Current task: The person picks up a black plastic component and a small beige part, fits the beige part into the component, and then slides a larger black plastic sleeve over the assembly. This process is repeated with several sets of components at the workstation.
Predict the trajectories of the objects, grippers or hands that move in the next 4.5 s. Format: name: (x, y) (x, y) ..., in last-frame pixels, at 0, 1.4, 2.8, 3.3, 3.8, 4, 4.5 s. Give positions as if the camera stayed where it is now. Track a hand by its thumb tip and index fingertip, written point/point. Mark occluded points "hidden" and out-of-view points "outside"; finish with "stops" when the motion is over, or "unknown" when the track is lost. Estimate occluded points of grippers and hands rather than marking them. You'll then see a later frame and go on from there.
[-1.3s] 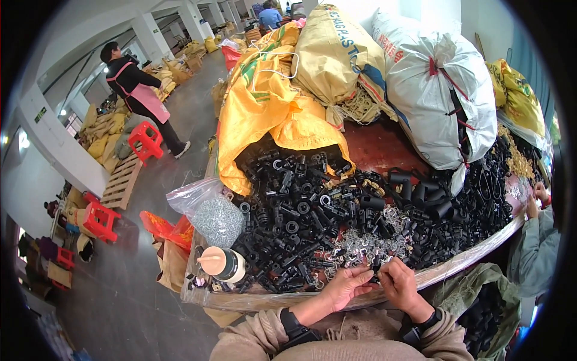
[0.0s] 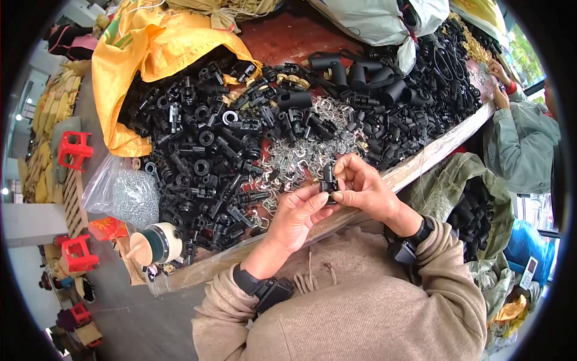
black plastic component: (329, 183) (320, 183) hidden (305, 176) (317, 172) (318, 173) (323, 169)
small beige part: hidden hidden hidden hidden (332, 181) (335, 172) (346, 162)
left hand: (323, 195)/(332, 187) (313, 188)/(322, 183) unknown
right hand: (337, 196)/(336, 175) (322, 107)/(313, 92) (326, 103)/(324, 95) (320, 99)/(319, 90) (337, 191)/(328, 179) (340, 190)/(325, 168) (352, 159)/(337, 151)

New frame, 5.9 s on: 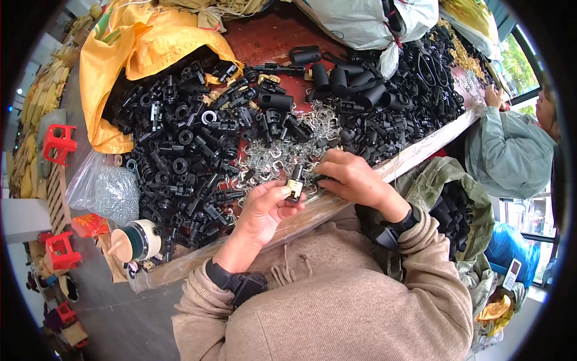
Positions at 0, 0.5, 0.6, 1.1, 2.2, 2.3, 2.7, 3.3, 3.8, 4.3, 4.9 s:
black plastic component: (296, 180) (288, 179) (283, 179) (286, 183) (300, 178) (302, 178) (297, 177) (282, 171) (284, 184) (290, 190) hidden
small beige part: (294, 189) (286, 185) (282, 185) (280, 183) (298, 189) (300, 190) (295, 188) (278, 182) (279, 184) (285, 190) (279, 181)
black plastic sleeve: (373, 96) (373, 96) (373, 96) (373, 96) (373, 96) (373, 96) (385, 87) (376, 96) (309, 181) (315, 185) (306, 182)
left hand: (285, 187)/(296, 186) (278, 186)/(288, 182) (274, 186)/(284, 182) (278, 185)/(281, 177) (291, 186)/(303, 186) (292, 186)/(304, 185) (288, 186)/(296, 178) (271, 179)/(278, 171) (282, 189)/(286, 178) (287, 193)/(288, 181) (283, 184)/(284, 171)
right hand: (326, 182)/(321, 171) (314, 178)/(314, 169) (312, 174)/(313, 165) (296, 183)/(295, 172) (382, 101)/(381, 86) (381, 100)/(379, 84) (389, 100)/(388, 81) (388, 100)/(366, 92) (315, 159)/(300, 171) (319, 158)/(304, 169) (320, 155)/(303, 160)

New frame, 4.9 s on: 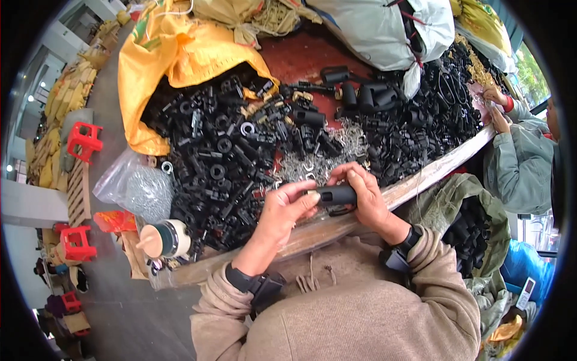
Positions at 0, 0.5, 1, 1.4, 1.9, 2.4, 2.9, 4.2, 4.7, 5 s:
small beige part: (312, 193) (319, 195) (326, 197) (329, 193) (328, 192) hidden hidden hidden hidden hidden
black plastic sleeve: (336, 195) (340, 200) (343, 204) (345, 202) (343, 201) (347, 203) (337, 224) hidden hidden hidden
left hand: (315, 196)/(316, 185) (318, 197)/(316, 182) (336, 211)/(333, 187) (338, 211)/(332, 183) (339, 208)/(333, 183) (339, 207)/(336, 183) (330, 206)/(312, 166) unknown
right hand: (350, 171)/(335, 175) (360, 222)/(319, 181) (354, 229)/(319, 180) (357, 221)/(326, 173) (360, 210)/(325, 173) (359, 203)/(331, 181) (340, 232)/(321, 210) (482, 242)/(491, 233) (444, 204)/(448, 183) (409, 189)/(407, 164)

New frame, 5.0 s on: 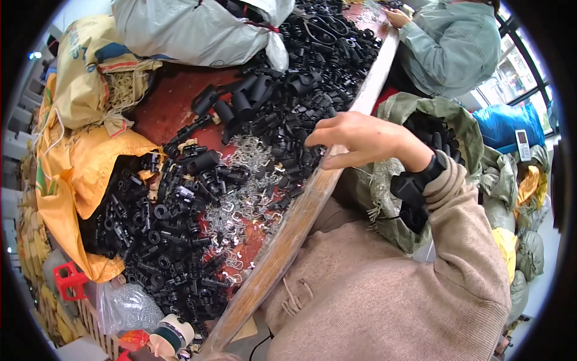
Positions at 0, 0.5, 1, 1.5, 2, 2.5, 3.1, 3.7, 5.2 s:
black plastic component: hidden hidden (245, 236) (235, 257) (232, 250) (244, 246) (249, 244) (247, 242) (234, 245)
right hand: (329, 164)/(312, 141) (260, 132)/(262, 120) (270, 245)/(257, 240) (254, 212)/(251, 207) (256, 219)/(252, 215) (259, 252)/(252, 248) (261, 252)/(260, 247) (257, 249)/(253, 246) (242, 203)/(243, 198)

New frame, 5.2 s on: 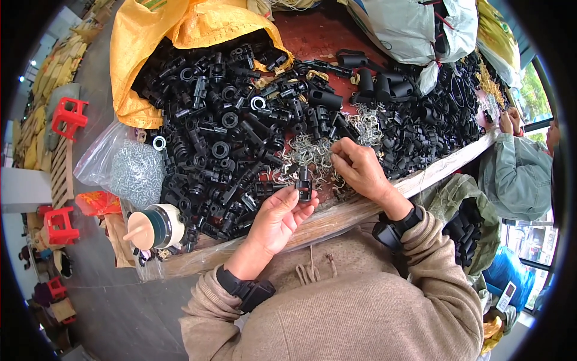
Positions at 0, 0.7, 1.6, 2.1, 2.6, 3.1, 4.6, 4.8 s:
black plastic component: (304, 185) (305, 182) (308, 176) (309, 180) (323, 184) (326, 186) (309, 172) (312, 176)
small beige part: hidden hidden hidden hidden hidden hidden (332, 161) (334, 176)
left hand: (294, 192)/(304, 189) (296, 190)/(304, 184) (300, 186)/(309, 176) (302, 190)/(310, 182) (313, 195)/(321, 188) (318, 196)/(325, 188) (306, 188)/(311, 174) (309, 190)/(314, 176)
right hand: (335, 156)/(338, 154) (331, 178)/(329, 171) (329, 181)/(327, 185) (334, 182)/(334, 184) (334, 195)/(336, 191) (334, 198)/(337, 192) (338, 161)/(337, 158) (345, 171)/(334, 168)

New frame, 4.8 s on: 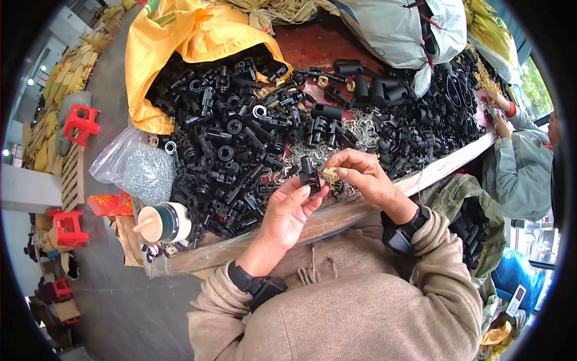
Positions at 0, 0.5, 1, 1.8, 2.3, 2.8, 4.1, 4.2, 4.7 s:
black plastic component: (309, 176) (308, 179) (315, 184) (315, 190) (318, 188) (324, 186) (311, 192) (314, 183) (318, 200)
small beige part: (330, 175) (331, 185) (322, 188) (314, 197) (318, 196) (324, 193) (313, 194) (313, 189) (315, 199)
black plastic sleeve: (397, 93) (397, 93) (397, 93) (397, 93) (397, 93) (397, 93) (388, 103) (363, 136) (342, 194)
left hand: (306, 189)/(311, 176) (303, 193)/(308, 180) (307, 196)/(313, 186) (308, 199)/(316, 194) (312, 198)/(319, 192) (318, 198)/(324, 191) (309, 191)/(319, 188) (307, 186)/(315, 180) (318, 202)/(322, 192)
right hand: (339, 170)/(330, 168) (335, 190)/(328, 180) (329, 199)/(323, 179) (365, 159)/(362, 147) (362, 155)/(363, 147) (338, 188)/(337, 184) (383, 112)/(385, 96) (379, 140)/(375, 122) (365, 205)/(353, 178)

